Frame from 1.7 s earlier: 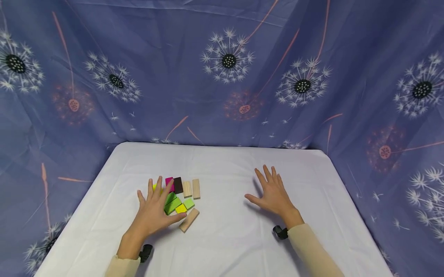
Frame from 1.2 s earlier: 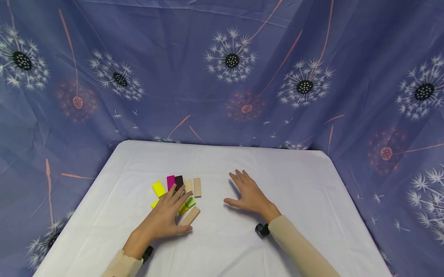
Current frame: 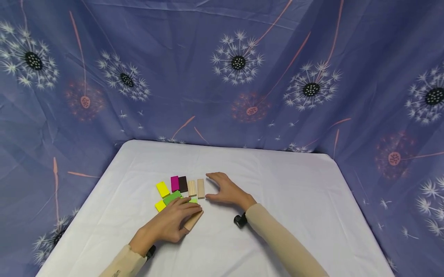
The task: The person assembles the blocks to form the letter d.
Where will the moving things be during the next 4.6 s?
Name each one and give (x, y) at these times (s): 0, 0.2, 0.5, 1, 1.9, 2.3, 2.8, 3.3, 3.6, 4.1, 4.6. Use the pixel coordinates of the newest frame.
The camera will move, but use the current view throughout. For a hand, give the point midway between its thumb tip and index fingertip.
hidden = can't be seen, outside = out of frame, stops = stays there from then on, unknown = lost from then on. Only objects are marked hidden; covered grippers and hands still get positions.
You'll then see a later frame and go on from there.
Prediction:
long tan wooden block: (194, 220) (194, 220) (193, 220) (193, 220) (204, 216) (215, 217) (227, 215) (236, 218) stops
long light wooden block: (201, 189) (201, 189) (201, 189) (202, 189) (220, 182) (229, 181) (239, 180) (245, 181) (246, 181) (244, 182) (241, 185)
left hand: (193, 222) (194, 222) (194, 221) (195, 222) (206, 219) (215, 220) (229, 216) (238, 220) (240, 222) (241, 221) (237, 218)

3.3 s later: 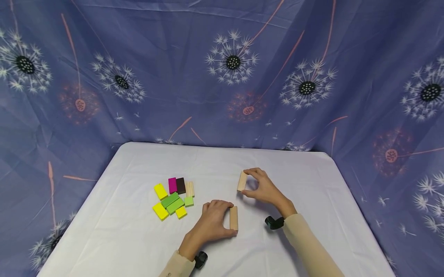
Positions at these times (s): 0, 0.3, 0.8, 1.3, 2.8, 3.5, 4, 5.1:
long light wooden block: (242, 182) (243, 181) (242, 182) (239, 185) (237, 197) stops
left hand: (236, 221) (238, 222) (239, 222) (235, 219) (235, 219) (226, 212) (209, 202) (193, 190)
right hand: (242, 183) (244, 183) (243, 184) (240, 187) (238, 197) (235, 207) stops

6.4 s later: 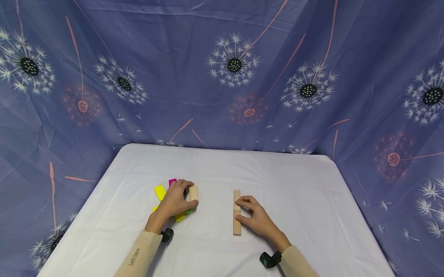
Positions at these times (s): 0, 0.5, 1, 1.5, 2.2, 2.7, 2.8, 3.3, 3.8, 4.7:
short pale striped wooden block: (194, 193) (199, 187) (209, 185) (218, 186) (225, 186) (230, 183) (231, 183) (234, 182) stops
left hand: (194, 194) (201, 190) (210, 187) (220, 188) (226, 188) (231, 186) (231, 185) (235, 183) stops

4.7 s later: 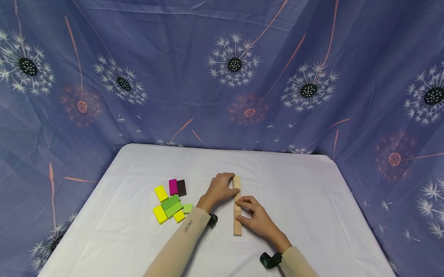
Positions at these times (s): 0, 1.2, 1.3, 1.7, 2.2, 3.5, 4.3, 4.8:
dark brown block: (181, 188) (181, 188) (181, 188) (181, 188) (181, 188) (182, 185) (196, 179) (207, 175)
left hand: (237, 184) (230, 181) (226, 181) (205, 180) (186, 183) (182, 186) (195, 178) (207, 176)

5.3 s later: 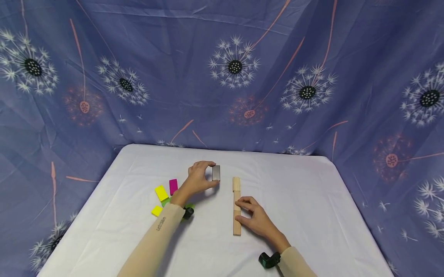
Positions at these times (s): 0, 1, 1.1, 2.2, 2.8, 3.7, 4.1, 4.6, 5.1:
dark brown block: (216, 173) (235, 174) (236, 173) stops
left hand: (217, 174) (236, 174) (237, 173) (236, 169) (236, 170) (237, 171) (237, 170) (237, 171) (233, 179)

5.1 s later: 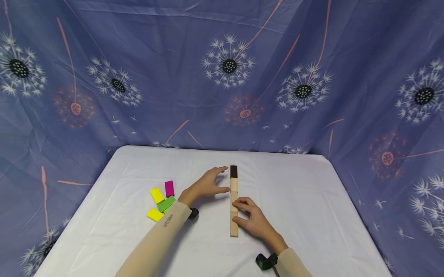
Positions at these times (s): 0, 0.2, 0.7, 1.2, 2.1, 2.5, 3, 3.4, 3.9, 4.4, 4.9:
magenta block: (169, 189) (169, 189) (169, 189) (169, 189) (169, 189) (169, 189) (170, 187) (176, 187) (178, 187) (180, 187) (183, 185)
left hand: (229, 180) (228, 181) (221, 186) (201, 189) (165, 185) (166, 187) (168, 188) (177, 186) (178, 189) (179, 188) (183, 186)

